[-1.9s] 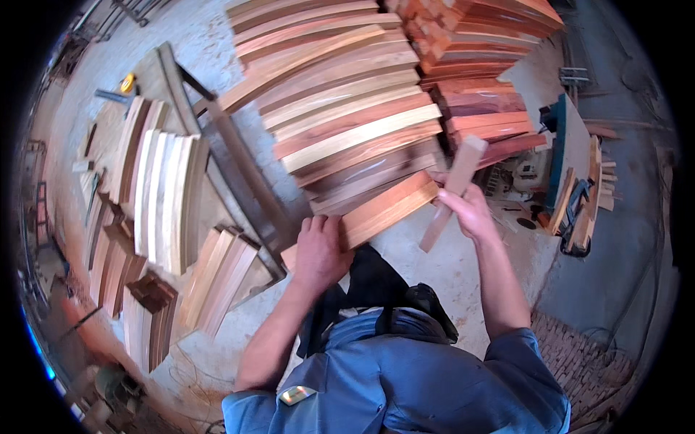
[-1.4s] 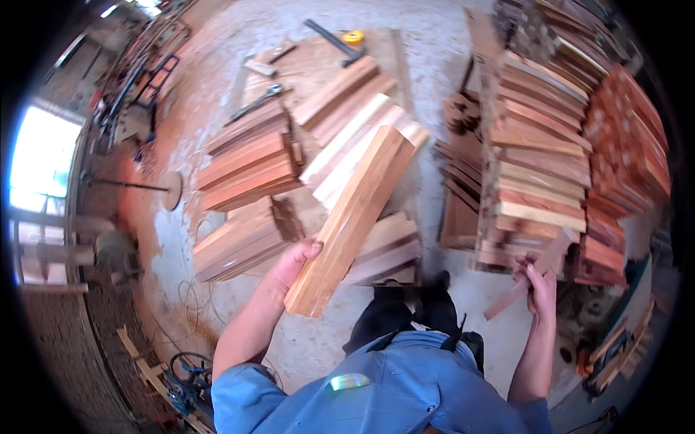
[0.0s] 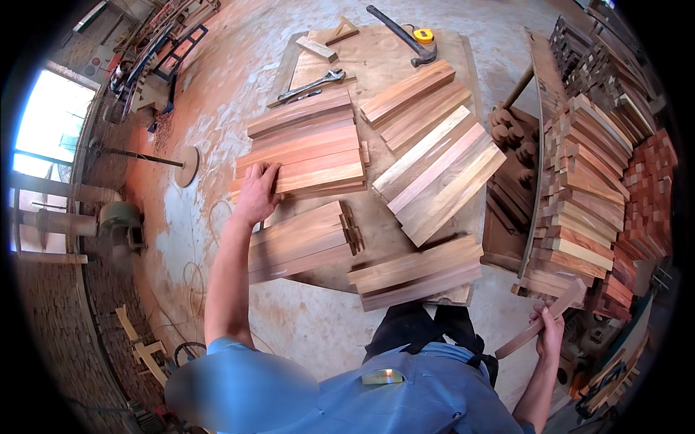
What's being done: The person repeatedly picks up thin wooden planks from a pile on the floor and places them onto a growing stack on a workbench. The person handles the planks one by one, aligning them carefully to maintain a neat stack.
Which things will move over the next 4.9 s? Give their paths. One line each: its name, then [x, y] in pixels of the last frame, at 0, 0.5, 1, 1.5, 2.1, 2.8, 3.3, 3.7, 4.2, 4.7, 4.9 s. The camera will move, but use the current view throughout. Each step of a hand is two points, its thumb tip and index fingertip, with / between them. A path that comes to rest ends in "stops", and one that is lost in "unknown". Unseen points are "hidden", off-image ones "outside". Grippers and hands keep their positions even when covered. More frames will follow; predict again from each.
pale pink wooden plank: [542, 321] [559, 324] [569, 327] [577, 306] [576, 308] [575, 314] [589, 298] [579, 284] [563, 310] [583, 305] [585, 302]
orange-tan wooden planks: [299, 177] [328, 178] stops
pinkish-brown wooden planks: [573, 286] [573, 286] [573, 286] [551, 288] [557, 290] [547, 294] [446, 287] [431, 272] [449, 284] stops
left hand: [280, 197]/[277, 165] [279, 185]/[280, 159] [487, 305]/[494, 282] [507, 276]/[503, 267] [518, 286]/[519, 273] [539, 295]/[541, 281] [412, 300]/[416, 279] [400, 296]/[395, 274] [520, 290]/[521, 271] [558, 265]/[566, 249] [570, 258]/[579, 240]
right hand: [545, 309]/[546, 301] [564, 312]/[562, 307] [576, 316]/[572, 315] [578, 298]/[573, 300] [576, 303]/[573, 300] [579, 303]/[574, 300] [587, 295]/[583, 287] [597, 273]/[588, 269] [577, 301]/[568, 301] [595, 296]/[584, 293] [595, 293]/[585, 291]

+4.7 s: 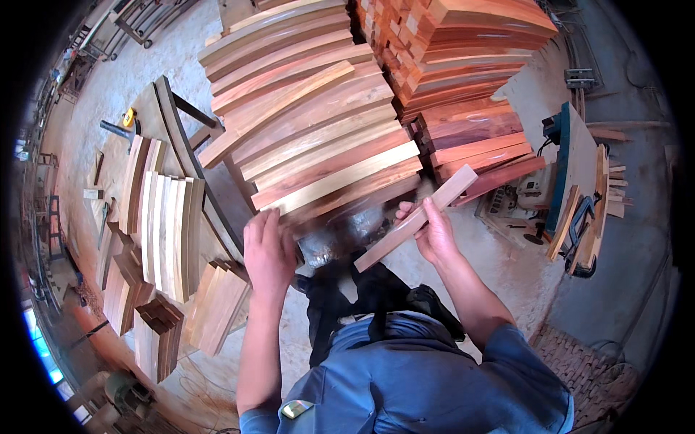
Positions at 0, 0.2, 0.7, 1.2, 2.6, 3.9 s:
pale pink wooden plank: [417, 219] [417, 215] [413, 217] [413, 225] [416, 229] [404, 241]
pale yellow wooden plank: [342, 179] [346, 176] [348, 189] [365, 212] [360, 251] [360, 251]
salmon-red wooden plank: [330, 166] [330, 166] [330, 166] [330, 166] [356, 173] [390, 229]
left hand: [290, 234]/[279, 213] [316, 204]/[309, 177] [326, 210]/[327, 188] [340, 233]/[339, 213] [313, 210]/[310, 210] [372, 266]/[366, 255]
right hand: [428, 196]/[409, 203] [426, 193]/[407, 202] [419, 198]/[403, 203] [418, 209]/[406, 208] [421, 211]/[405, 214] [403, 221]/[389, 213]

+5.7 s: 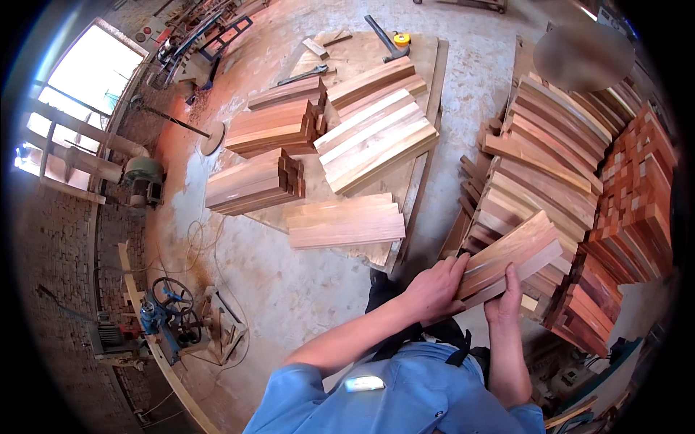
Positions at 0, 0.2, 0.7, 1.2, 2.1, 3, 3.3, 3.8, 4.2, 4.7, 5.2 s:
pale pink wooden plank: [510, 278] [488, 275] [501, 273] [497, 267] [473, 278] [473, 226] [495, 264] [526, 308] [531, 307] [528, 295] [528, 294]
salmon-red wooden plank: [504, 264] [475, 243] [358, 218] [331, 197] [284, 109] hidden hidden hidden hidden hidden hidden
orange-brown streaked plank: [497, 247] [460, 226] [351, 197] [309, 166] [283, 95] hidden hidden hidden hidden hidden hidden
left hand: [463, 305]/[464, 256] [432, 285]/[431, 243] [338, 242]/[339, 215] [322, 214]/[321, 184] [267, 124]/[275, 108] [404, 248]/[417, 215] [431, 279]/[439, 257] [476, 224]/[480, 194] [479, 213]/[472, 194] [492, 207]/[488, 192] [476, 191]/[473, 192]
right hand: [512, 265]/[507, 253] [501, 257]/[499, 243] [511, 256]/[508, 247] [509, 248]/[507, 240] [490, 260]/[492, 255] [483, 214]/[469, 210] [503, 259]/[494, 248] [528, 304]/[527, 298] [533, 302]/[531, 297] [537, 290]/[531, 284] [539, 291]/[531, 286]

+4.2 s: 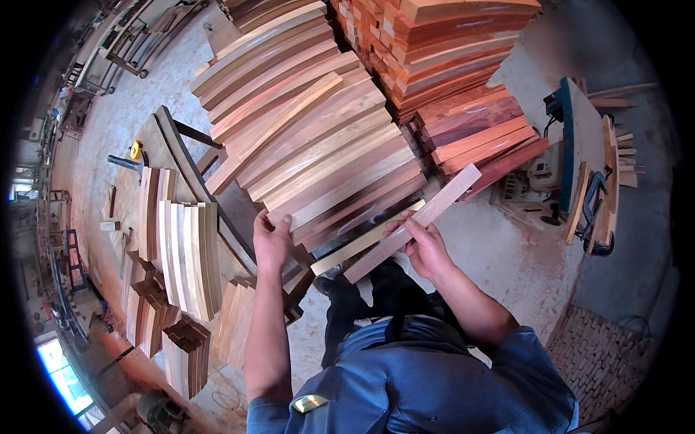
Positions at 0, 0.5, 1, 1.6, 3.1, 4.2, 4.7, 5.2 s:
pale pink wooden plank: [414, 224] [397, 220] [396, 222] [394, 220] [409, 232] [396, 231] [247, 306] [266, 288]
brown wooden plank: [337, 177] [332, 178] [320, 185] [348, 206] [389, 231] [373, 234] [219, 297] [176, 357]
reddish-brown wooden plank: [356, 203] [356, 203] [356, 203] hidden [362, 221] [355, 226] [207, 296] [167, 355]
left hand: [288, 217]/[271, 209] [279, 215]/[266, 206] [249, 230]/[252, 230] [293, 262]/[308, 266] [304, 261]/[314, 269] [354, 307]/[322, 271] [249, 353]/[220, 333] [190, 386]/[175, 374]
right hand: [409, 220]/[404, 215] [400, 209]/[390, 209] [401, 208]/[391, 212] [390, 209]/[381, 205] [397, 231]/[397, 221] [388, 227]/[376, 221] [242, 314]/[236, 295] [254, 284]/[255, 273]

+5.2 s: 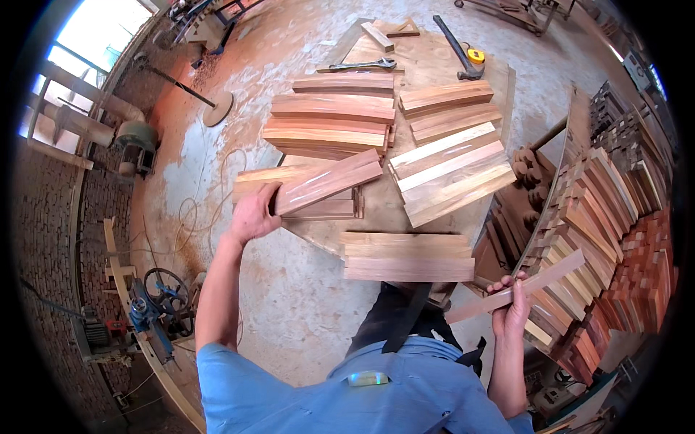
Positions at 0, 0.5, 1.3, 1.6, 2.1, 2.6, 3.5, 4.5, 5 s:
pale pink wooden plank: [517, 290] [509, 294] [505, 295] [511, 283] [520, 302] [524, 347] [524, 341] [528, 347] [519, 351]
brown wooden plank: [324, 189] [321, 182] [310, 174] [315, 183] stops
reddish-brown wooden plank: [319, 176] [319, 169] [311, 162] [314, 172] stops
tan wooden plank: hidden hidden hidden hidden [552, 316] [559, 323] [557, 321] [551, 344] [543, 343]
left hand: [278, 217]/[280, 188] [302, 197]/[306, 167] [283, 186]/[285, 168] [306, 182]/[312, 146] [455, 313]/[470, 291] [506, 301]/[518, 292] [504, 295]/[515, 284] [503, 342]/[506, 333] [490, 281]/[489, 273]
right hand: [519, 280]/[519, 273] [513, 283]/[513, 278] [512, 283]/[509, 279] [522, 275]/[512, 270] [524, 298]/[518, 290] [533, 347]/[529, 344] [534, 340]/[529, 336] [534, 339]/[530, 333] [531, 344]/[527, 339]

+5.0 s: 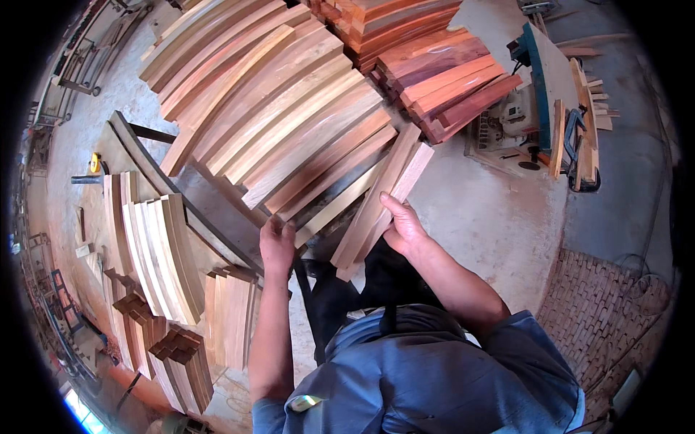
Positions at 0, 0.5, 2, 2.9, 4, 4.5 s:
pale pink wooden plank: [389, 210] [393, 212] [396, 218] [402, 212] [406, 227] [409, 223]
tan wooden plank: [376, 195] [380, 196] [388, 205] [378, 219] [400, 213] [402, 209]
light reddish wooden plank: [337, 174] [341, 171] [374, 193] [366, 200] [336, 176] [340, 176]
left hand: [286, 223]/[280, 219] [293, 220]/[283, 222] [367, 257]/[351, 233] [347, 273]/[348, 247] [297, 227]/[286, 216] [289, 187]/[274, 164]
right hand: [383, 195]/[383, 187] [386, 197]/[387, 190] [389, 203]/[389, 195] [399, 207]/[380, 195] [404, 214]/[397, 204] [406, 212]/[398, 201]

